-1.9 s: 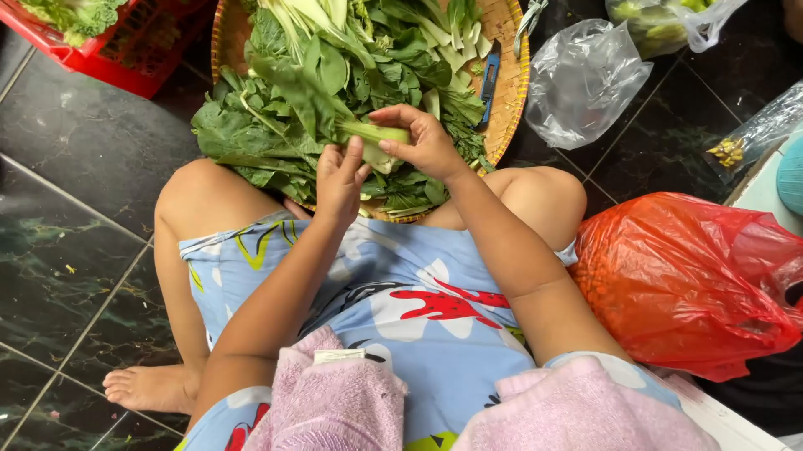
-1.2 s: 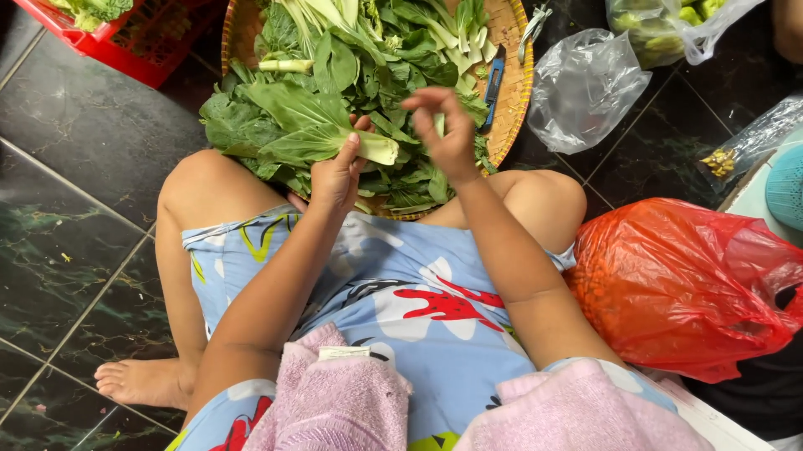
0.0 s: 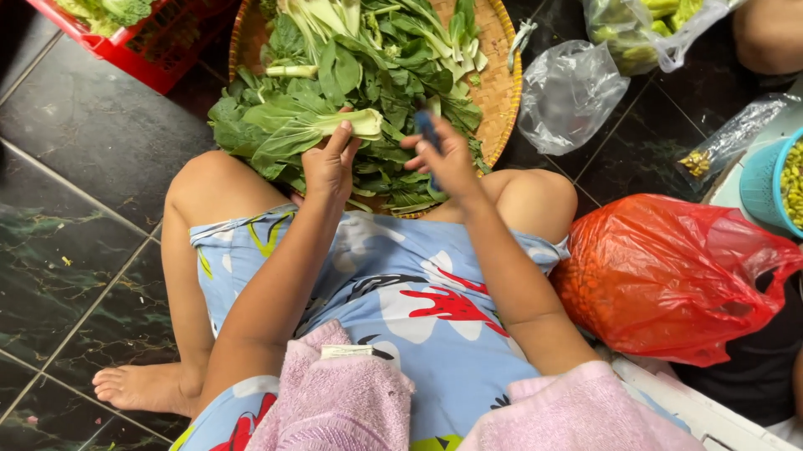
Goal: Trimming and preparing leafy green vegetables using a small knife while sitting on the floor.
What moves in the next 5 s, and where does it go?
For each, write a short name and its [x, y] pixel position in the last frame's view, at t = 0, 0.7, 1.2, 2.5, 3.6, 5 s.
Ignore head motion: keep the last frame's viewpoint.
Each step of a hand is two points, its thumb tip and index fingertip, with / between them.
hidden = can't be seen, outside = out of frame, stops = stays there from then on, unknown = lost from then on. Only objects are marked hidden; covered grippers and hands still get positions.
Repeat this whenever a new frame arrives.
small blue-handled knife: [429, 140] [395, 180] [396, 168] [437, 129] [510, 15] hidden
bok choy head with thick pale base: [314, 129] [323, 138] [332, 140] [386, 97] [454, 15] [454, 15]
small bok choy head: hidden hidden hidden hidden [307, 23] [385, 147]
left hand: [350, 124]/[343, 115] [363, 132]/[351, 121] [368, 133]/[358, 129] [417, 193]/[393, 130] [335, 16]/[296, 21] [390, 139]/[381, 161]
right hand: [420, 145]/[418, 115] [391, 165]/[390, 135] [390, 166]/[391, 136] [413, 136]/[419, 129] [488, 14]/[490, 14] [405, 154]/[398, 127]

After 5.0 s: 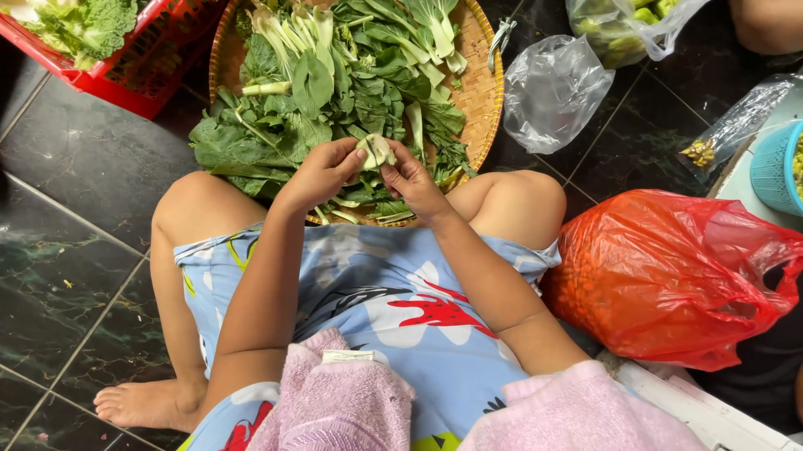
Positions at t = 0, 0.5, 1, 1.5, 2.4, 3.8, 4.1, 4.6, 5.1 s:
small blue-handled knife: hidden [400, 201] [486, 45] [477, 50] [440, 96] [385, 145] [388, 146] [418, 141] [444, 130]
small bok choy head: [369, 158] [307, 183] outside [435, 2] [435, 2] [435, 2] [435, 2] [435, 2] hidden
bok choy with long dark leaves: [314, 73] [314, 73] [314, 73] [317, 63] [347, 80] [348, 188] [347, 187] stops
left hand: [365, 151]/[359, 173] [367, 195]/[369, 181] [332, 100]/[323, 87] [314, 5]/[297, 27] [352, 56]/[341, 25] [365, 149]/[351, 151] [362, 144]/[359, 142] [354, 144]/[361, 135] [329, 126]/[335, 124]
right hand: [383, 165]/[375, 138] [384, 172]/[378, 176] [472, 9]/[475, 15] [453, 27]/[458, 23] [416, 84]/[413, 79] [382, 146]/[379, 125] [384, 144]/[380, 132] [403, 141]/[398, 123] [421, 122]/[421, 118]

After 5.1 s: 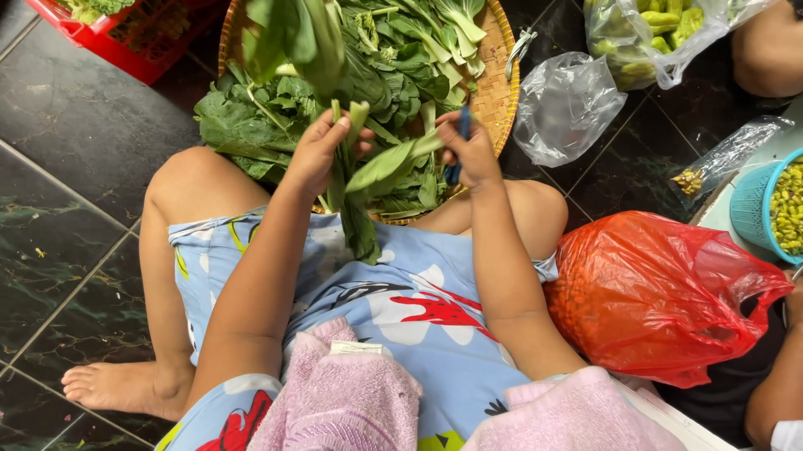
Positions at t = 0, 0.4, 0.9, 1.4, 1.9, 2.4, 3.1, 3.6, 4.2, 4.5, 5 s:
small blue-handled knife: [460, 135] [500, 79] [369, 126] [437, 131] outside [467, 54] [353, 132] [361, 156] [382, 180] [387, 189] [397, 161]
bok choy with long dark leaves: [351, 182] [329, 167] [331, 162] [225, 188] [239, 146] hidden hidden hidden hidden hidden hidden
light green bok choy stalk: hidden hidden hidden hidden hidden hidden [310, 84] [333, 137] [362, 149] [365, 150] [369, 168]
left hand: [347, 119]/[353, 117] [288, 97]/[299, 97] [329, 114]/[352, 98] [207, 143]/[215, 108] [227, 128]/[250, 113] [331, 179]/[327, 181] [289, 122]/[322, 114] [344, 154]/[353, 149] [355, 156]/[352, 155] [358, 155]/[355, 156] [370, 189]/[367, 161]
right hand: [439, 125]/[438, 120] [506, 37]/[507, 43] [337, 146]/[337, 113] [408, 117]/[410, 111] outside [463, 60]/[461, 31] [340, 145]/[330, 127] [362, 155]/[353, 127] [373, 150]/[367, 140] [377, 149]/[370, 142] [370, 181]/[372, 164]

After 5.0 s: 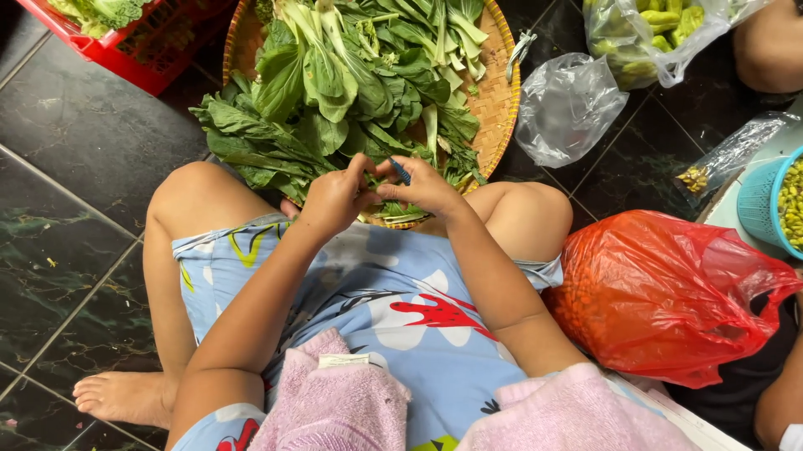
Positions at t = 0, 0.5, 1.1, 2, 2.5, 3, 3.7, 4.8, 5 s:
small blue-handled knife: [400, 172] [496, 50] [462, 122] [393, 174] [410, 145] [400, 154] [399, 153] [414, 151] [411, 153]
light green bok choy stalk: [373, 179] outside hidden hidden hidden hidden hidden hidden hidden
broad-leafed bok choy head: [326, 69] [326, 69] [291, 8] [303, 115] [324, 107] [334, 109] [330, 112] [346, 103] [346, 106]
left hand: [374, 199]/[371, 172] [292, 55]/[335, 28] [283, 24]/outside [340, 119]/[330, 103] [364, 135]/[352, 116] [360, 138]/[354, 125] [362, 130]/[344, 119] [369, 135]/[361, 126] [365, 134]/[354, 127]
right hand: [375, 192]/[376, 174] [488, 3]/[485, 11] [442, 104]/[437, 95] [402, 161]/[386, 123] [394, 139]/[395, 141] [378, 148]/[388, 148] [377, 158]/[383, 154] [392, 133]/[399, 130] [385, 139]/[394, 133]

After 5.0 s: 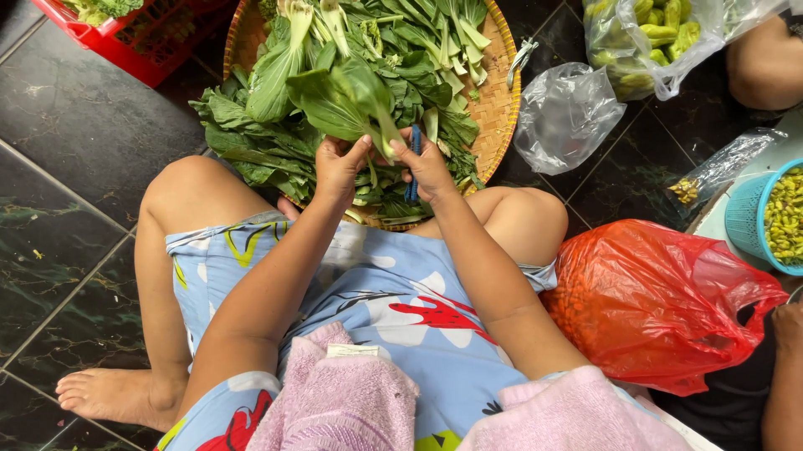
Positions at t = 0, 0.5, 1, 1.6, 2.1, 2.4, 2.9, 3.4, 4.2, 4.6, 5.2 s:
small blue-handled knife: [414, 155] [449, 127] [488, 26] [415, 135] [420, 135] [484, 17] [473, 111] [498, 121] [404, 163] [398, 163] [398, 167]
broad-leafed bok choy head: [351, 106] [406, 60] [441, 7] [456, 6] [456, 6] hidden hidden hidden hidden hidden hidden
plump pale bok choy head: [279, 68] [279, 68] [279, 68] [279, 68] [279, 68] [279, 68] [304, 38] [326, 30] [382, 145] [371, 148] [372, 155]
single bok choy leaf: hidden [350, 117] [345, 105] [386, 116] [388, 103] outside hidden hidden hidden hidden hidden
left hand: [368, 135]/[357, 127] [371, 141]/[370, 115] [366, 134]/[361, 130] [379, 157]/[372, 107] [392, 154]/[385, 132] [353, 120]/[355, 110] [316, 20]/[276, 6] [317, 24]/outside [385, 155]/[389, 152] [379, 153]/[378, 155] [384, 159]/[375, 161]
right hand: [388, 141]/[397, 135] [423, 110]/[441, 94] [460, 37]/[478, 19] [386, 126]/[395, 122] [389, 127]/[401, 121] [455, 9]/[463, 4] [452, 93]/[450, 88] [497, 87]/[497, 88] [405, 166]/[403, 132] [398, 163]/[397, 137] [396, 161]/[393, 145]

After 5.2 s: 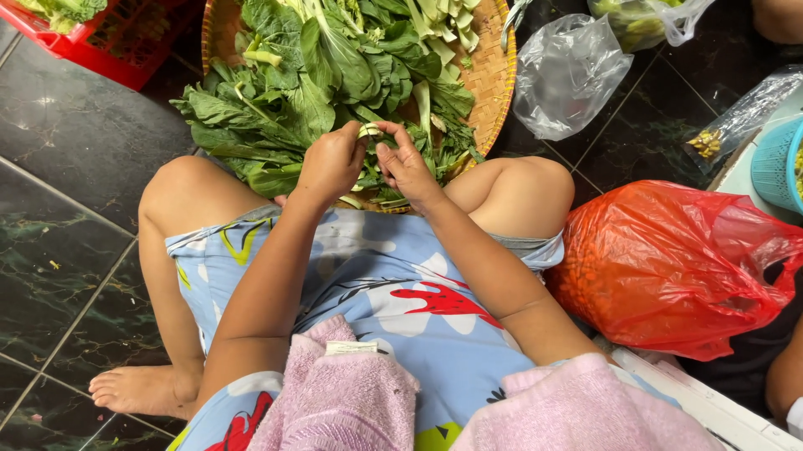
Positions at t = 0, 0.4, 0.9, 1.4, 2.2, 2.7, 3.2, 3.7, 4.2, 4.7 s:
small blue-handled knife: [381, 150] [383, 151] [399, 177] [410, 155] outside [322, 1] outside [399, 108] [426, 120] [421, 114]
plump pale bok choy head: [349, 140] [348, 141] [346, 135] [313, 176] outside outside outside outside outside hidden
green leaf with thin stem: hidden hidden hidden hidden hidden [330, 61] [320, 66] [357, 112] [387, 128] [396, 136]
left hand: [365, 143]/[356, 146] [364, 140]/[354, 146] [358, 132]/[354, 141] [383, 179]/[376, 147] [313, 97]/[286, 68] [354, 129]/[359, 95] [318, 93]/[319, 84] [331, 94]/[345, 79] [386, 139]/[391, 118] [392, 137]/[397, 120]
right hand: [378, 144]/[374, 127] [382, 145]/[378, 128] [390, 140]/[384, 129] [381, 147]/[383, 137] [450, 1]/outside [300, 34]/[334, 1] [342, 17]/outside [368, 135]/[363, 93] [402, 102]/[396, 81] [381, 121]/[395, 115]

